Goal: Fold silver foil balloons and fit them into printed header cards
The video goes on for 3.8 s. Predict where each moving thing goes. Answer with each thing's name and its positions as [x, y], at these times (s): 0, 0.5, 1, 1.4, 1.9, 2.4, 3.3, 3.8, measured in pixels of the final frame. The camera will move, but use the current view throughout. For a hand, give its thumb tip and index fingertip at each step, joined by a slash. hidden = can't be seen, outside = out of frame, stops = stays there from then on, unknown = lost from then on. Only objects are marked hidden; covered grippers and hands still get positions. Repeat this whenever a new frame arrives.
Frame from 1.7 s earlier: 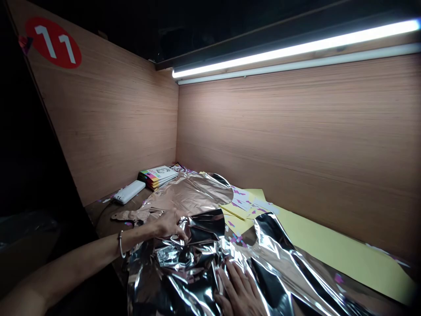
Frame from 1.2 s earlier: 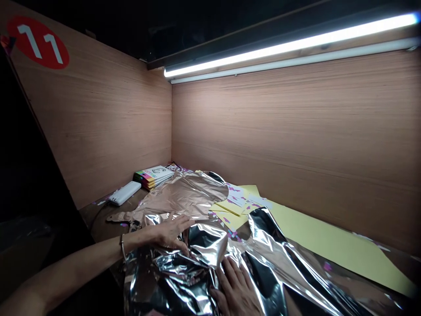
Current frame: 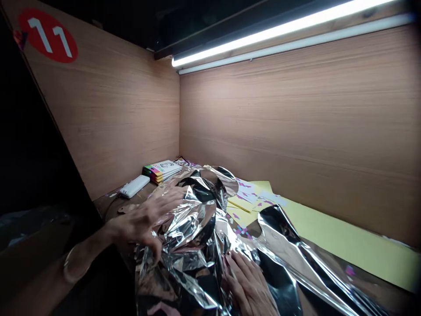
silver foil balloon: [214, 246] [210, 241] [219, 239] [208, 252] [209, 254] [235, 286] outside outside
left hand: [169, 246]/[184, 202] [179, 175]/[178, 175] [197, 176]/[195, 172] [194, 257]/[197, 229] [198, 260]/[202, 233] [205, 239]/[213, 229] outside outside
right hand: [229, 281]/[223, 260] [231, 283]/[222, 263] [231, 277]/[224, 261] [216, 264]/[211, 239] [215, 249]/[210, 233] outside/[224, 306] [356, 286]/[371, 311] unknown

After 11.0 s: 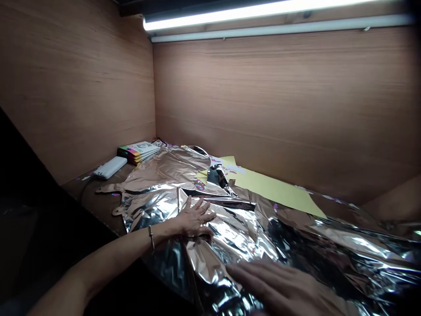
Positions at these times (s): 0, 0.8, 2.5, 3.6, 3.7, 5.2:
silver foil balloon: [220, 241] [226, 248] [194, 238] [196, 242] [197, 242] [197, 258]
left hand: [215, 234]/[216, 216] [218, 238]/[216, 212] [189, 176]/[191, 175] [164, 220]/[175, 214] [173, 218]/[179, 219] [180, 273]/[185, 268]
right hand: [231, 313]/[212, 267] [260, 232]/[260, 222] [185, 289]/[177, 254] [187, 291]/[180, 259] [186, 292]/[180, 259] [223, 308]/[211, 308]

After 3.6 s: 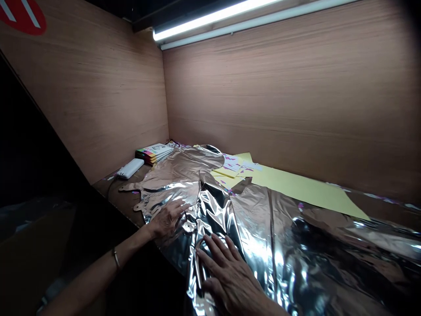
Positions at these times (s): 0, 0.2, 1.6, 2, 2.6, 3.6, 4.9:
silver foil balloon: [210, 237] [212, 237] [212, 252] [209, 222] [204, 216] [213, 256] [217, 252]
left hand: [179, 215]/[189, 209] [188, 214]/[193, 215] [195, 263]/[200, 260] [195, 202]/[187, 220] [194, 220]/[191, 205] outside/[219, 274] [232, 312]/[232, 254]
right hand: [203, 281]/[196, 252] [202, 283]/[195, 252] [239, 299]/[227, 299] [228, 218]/[229, 232] [217, 218]/[223, 219] [228, 293]/[216, 259] [200, 203]/[205, 207]

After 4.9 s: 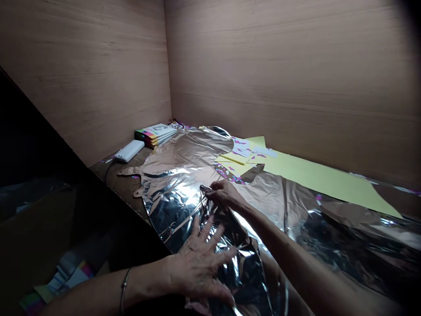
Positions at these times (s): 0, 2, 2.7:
silver foil balloon: [224, 246] [227, 227] [219, 234]
left hand: [242, 314]/[242, 249] [222, 213]/[215, 193] [235, 242]/[243, 220]
right hand: [205, 191]/[210, 195] [241, 222]/[241, 226] [217, 227]/[210, 208]

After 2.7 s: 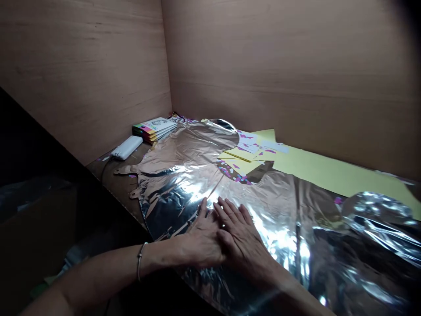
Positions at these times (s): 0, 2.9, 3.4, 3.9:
printed header card: hidden hidden [80, 276] [25, 244]

